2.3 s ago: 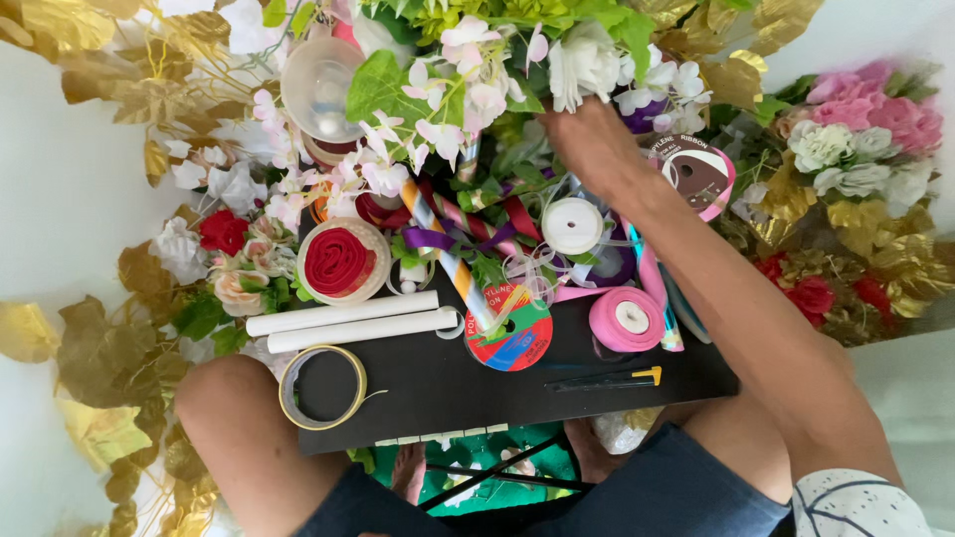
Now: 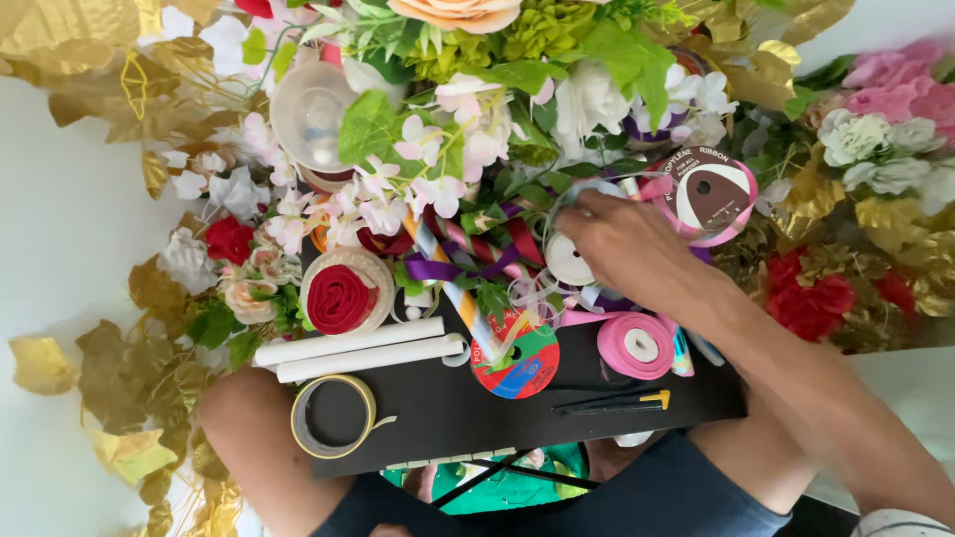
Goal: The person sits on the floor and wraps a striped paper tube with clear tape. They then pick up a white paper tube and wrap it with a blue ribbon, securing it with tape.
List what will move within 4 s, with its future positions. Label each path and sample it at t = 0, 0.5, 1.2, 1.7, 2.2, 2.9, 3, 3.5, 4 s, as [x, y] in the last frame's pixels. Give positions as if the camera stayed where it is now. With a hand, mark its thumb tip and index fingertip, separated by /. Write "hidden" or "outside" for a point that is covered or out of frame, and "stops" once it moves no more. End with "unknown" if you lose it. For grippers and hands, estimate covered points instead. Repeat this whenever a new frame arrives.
small roll of clear tape: hidden hidden [671, 214] [507, 499] [483, 522] outside outside outside outside
right hand: [567, 239]/[570, 246] [543, 242]/[543, 244] [691, 229]/[672, 225] [516, 521]/[504, 509] outside/[506, 511] outside outside outside [424, 297]/[404, 281]

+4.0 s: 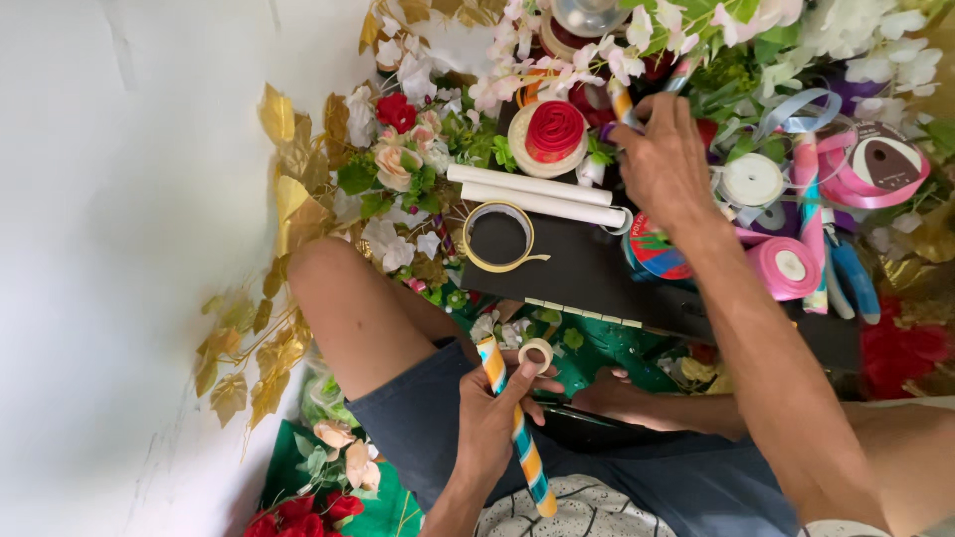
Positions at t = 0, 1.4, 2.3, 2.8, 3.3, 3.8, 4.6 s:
orange, teal and white striped paper tube: [516, 427] [664, 323] [662, 343] [663, 342] [651, 339] [638, 347] [625, 353]
small roll of clear tape: [534, 355] [690, 289] stops
curled strip of whitish tape: hidden [722, 294] [735, 322] [740, 315] [739, 317] [689, 304] [682, 317]
left hand: [534, 362]/[543, 365] [675, 319]/[681, 324] [683, 331]/[690, 278] [688, 337]/[691, 276] [683, 335]/[674, 308] [686, 339]/[674, 317] [671, 333]/[661, 312]
right hand: [627, 159]/[617, 138] [732, 286]/[735, 271] [733, 301]/[730, 299] [725, 305]/[736, 304] [724, 311]/[729, 304] [690, 295]/[692, 285] [680, 328]/[674, 304]

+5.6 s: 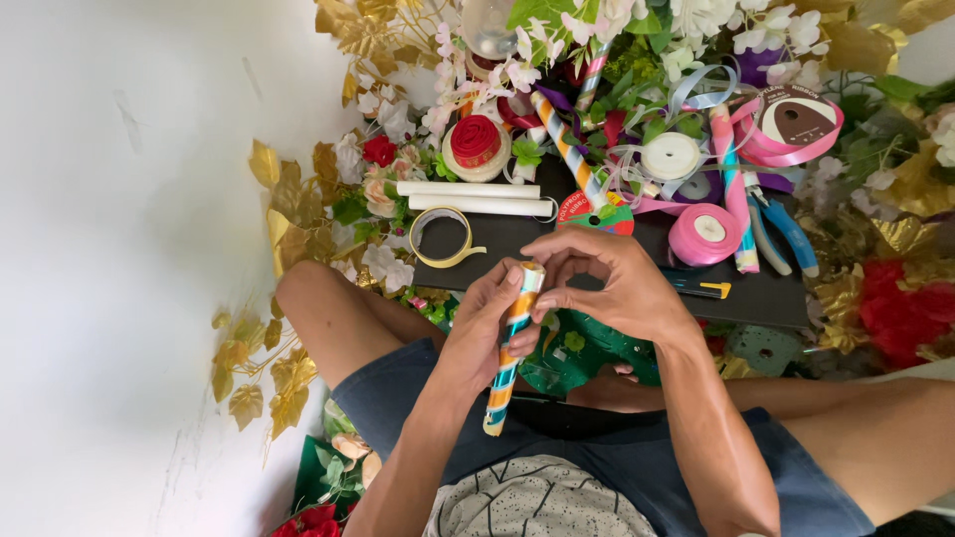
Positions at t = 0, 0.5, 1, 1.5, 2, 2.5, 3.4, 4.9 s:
orange, teal and white striped paper tube: [512, 348] [512, 355] [518, 364] [516, 381] [516, 380] [530, 388] [535, 395] [450, 389]
curled strip of whitish tape: [531, 279] [531, 285] [545, 312] [549, 318] [549, 319] [554, 330] [545, 321] [407, 352]
left hand: [521, 268]/[537, 282] [521, 273]/[543, 287] [541, 306]/[556, 298] [541, 313]/[556, 313] [543, 314]/[558, 316] [560, 331]/[571, 331] [551, 325]/[571, 323] [411, 356]/[422, 347]
right hand: [535, 303]/[525, 261] [540, 283]/[533, 267] [548, 308]/[545, 302] [553, 319]/[552, 313] [554, 323]/[553, 316] [556, 338]/[558, 329] [557, 337]/[549, 315] [571, 305]/[567, 317]

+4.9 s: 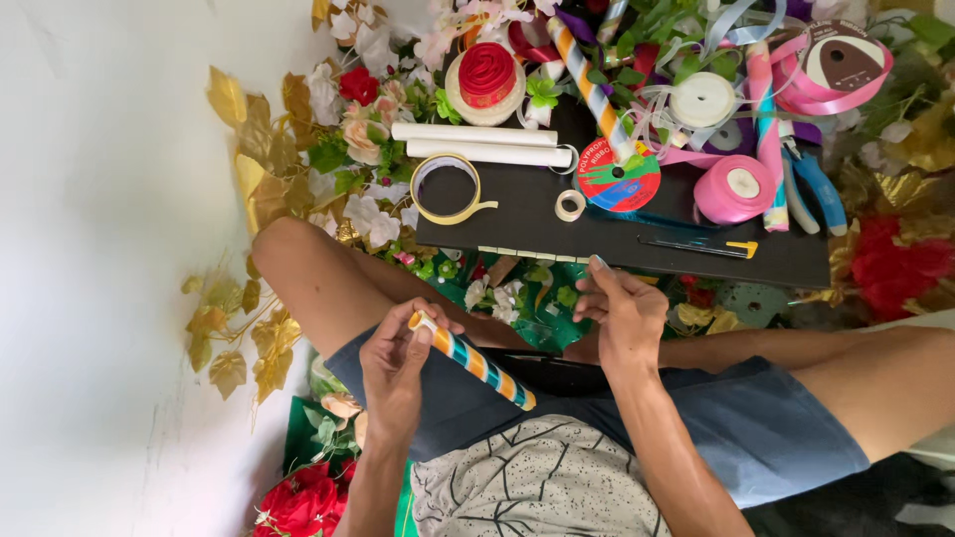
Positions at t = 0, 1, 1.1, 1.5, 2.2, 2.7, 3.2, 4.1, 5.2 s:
orange, teal and white striped paper tube: [473, 361] [504, 368] [506, 367] [510, 371] [505, 355] [514, 354] [518, 359] [530, 345] [526, 366]
curled strip of whitish tape: [422, 322] [484, 343] [487, 346] [487, 346] [487, 337] [491, 340] [499, 343] [506, 324] [481, 300]
left hand: [428, 326]/[439, 315] [482, 348]/[479, 325] [485, 349]/[481, 324] [493, 354]/[486, 324] [496, 344]/[497, 319] [492, 344]/[496, 317] [502, 347]/[504, 308] [514, 330]/[514, 287] [489, 307]/[486, 279]
right hand: [592, 264]/[585, 276] [498, 347]/[498, 347] [502, 349]/[503, 348] [501, 349]/[502, 347] [507, 336]/[502, 333] [511, 339]/[509, 333] [514, 333]/[508, 328] [510, 340]/[509, 307] [525, 371]/[510, 348]

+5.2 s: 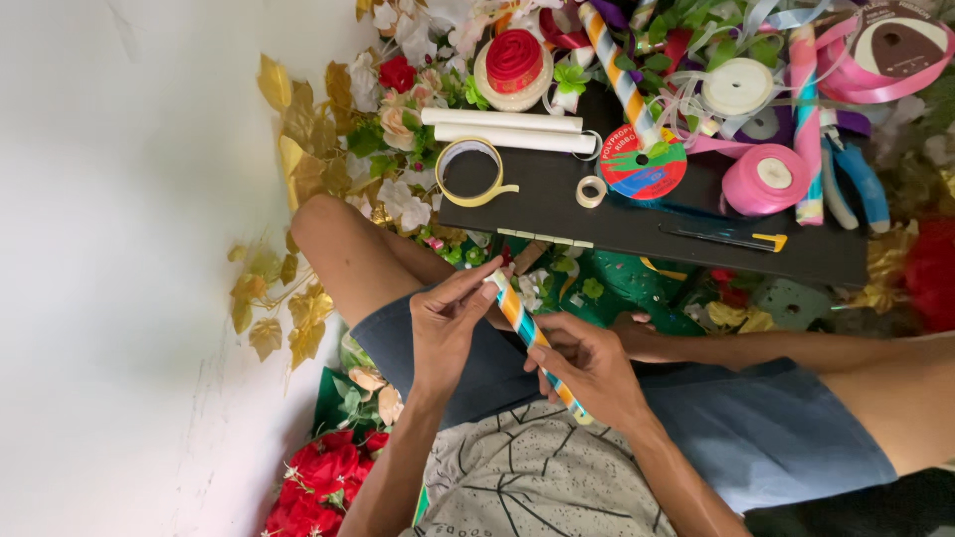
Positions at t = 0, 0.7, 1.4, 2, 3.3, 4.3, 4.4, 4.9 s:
orange, teal and white striped paper tube: [537, 346] [498, 303] [496, 341] [495, 339] [558, 282] [551, 300] [547, 309] [523, 364]
curled strip of whitish tape: [497, 280] [429, 269] hidden hidden hidden hidden hidden hidden
curled strip of whitish tape: [586, 146] [586, 146] [586, 146] hidden [601, 256] [582, 279] [577, 289] [556, 302]
left hand: [504, 288]/[502, 261] [414, 274]/[416, 243] [515, 308]/[533, 289] [512, 298]/[530, 277] [571, 279]/[577, 228] [562, 293]/[569, 263] [553, 301]/[557, 274] [543, 307]/[557, 300]
right hand: [536, 351]/[524, 329] [571, 327]/[554, 319] [588, 210]/[578, 197] [594, 153]/[595, 153] [602, 241]/[583, 213] [587, 284]/[570, 256] [579, 294]/[561, 272] [558, 314]/[538, 299]

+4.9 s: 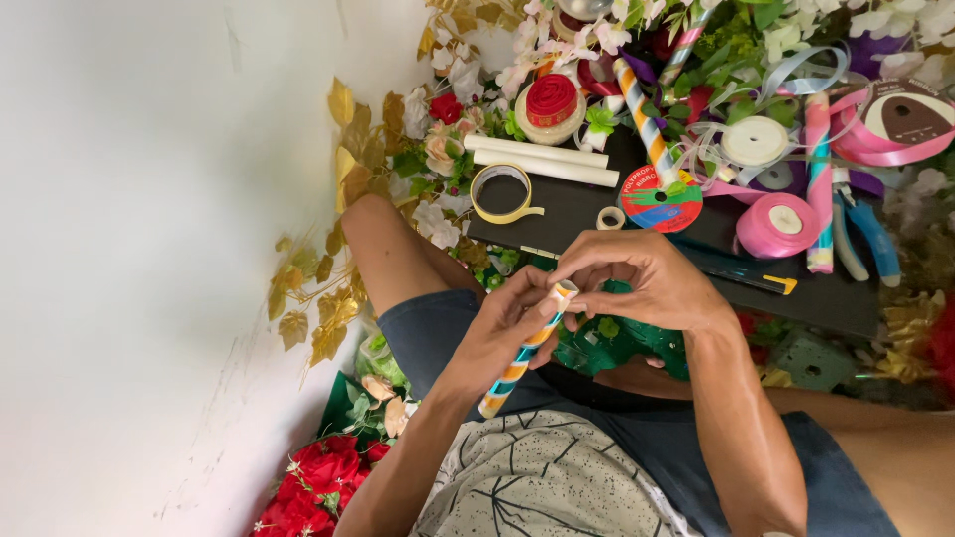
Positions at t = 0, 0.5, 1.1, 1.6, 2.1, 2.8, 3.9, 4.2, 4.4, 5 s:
orange, teal and white striped paper tube: [528, 349] [529, 356] [539, 369] [540, 372] [538, 374] [538, 382] [537, 383] [546, 392] [545, 403] [507, 403]
curled strip of whitish tape: [564, 292] [570, 303] [581, 319] [585, 327] [583, 325] [579, 324] [572, 326] [571, 335] [559, 350] [490, 356]
left hand: [552, 301]/[566, 298] [564, 305]/[573, 313] [578, 320]/[593, 330] [580, 325]/[593, 336] [579, 327]/[591, 334] [575, 327]/[591, 334] [572, 332]/[585, 337] [575, 333]/[591, 329] [556, 356]/[562, 349] [492, 363]/[504, 352]
right hand: [565, 305]/[548, 287] [572, 314]/[553, 293] [580, 333]/[569, 312] [579, 341]/[565, 325] [580, 338]/[569, 325] [579, 335]/[568, 325] [566, 336]/[555, 326] [561, 350]/[546, 334] [555, 364]/[527, 338] [511, 384]/[510, 366]

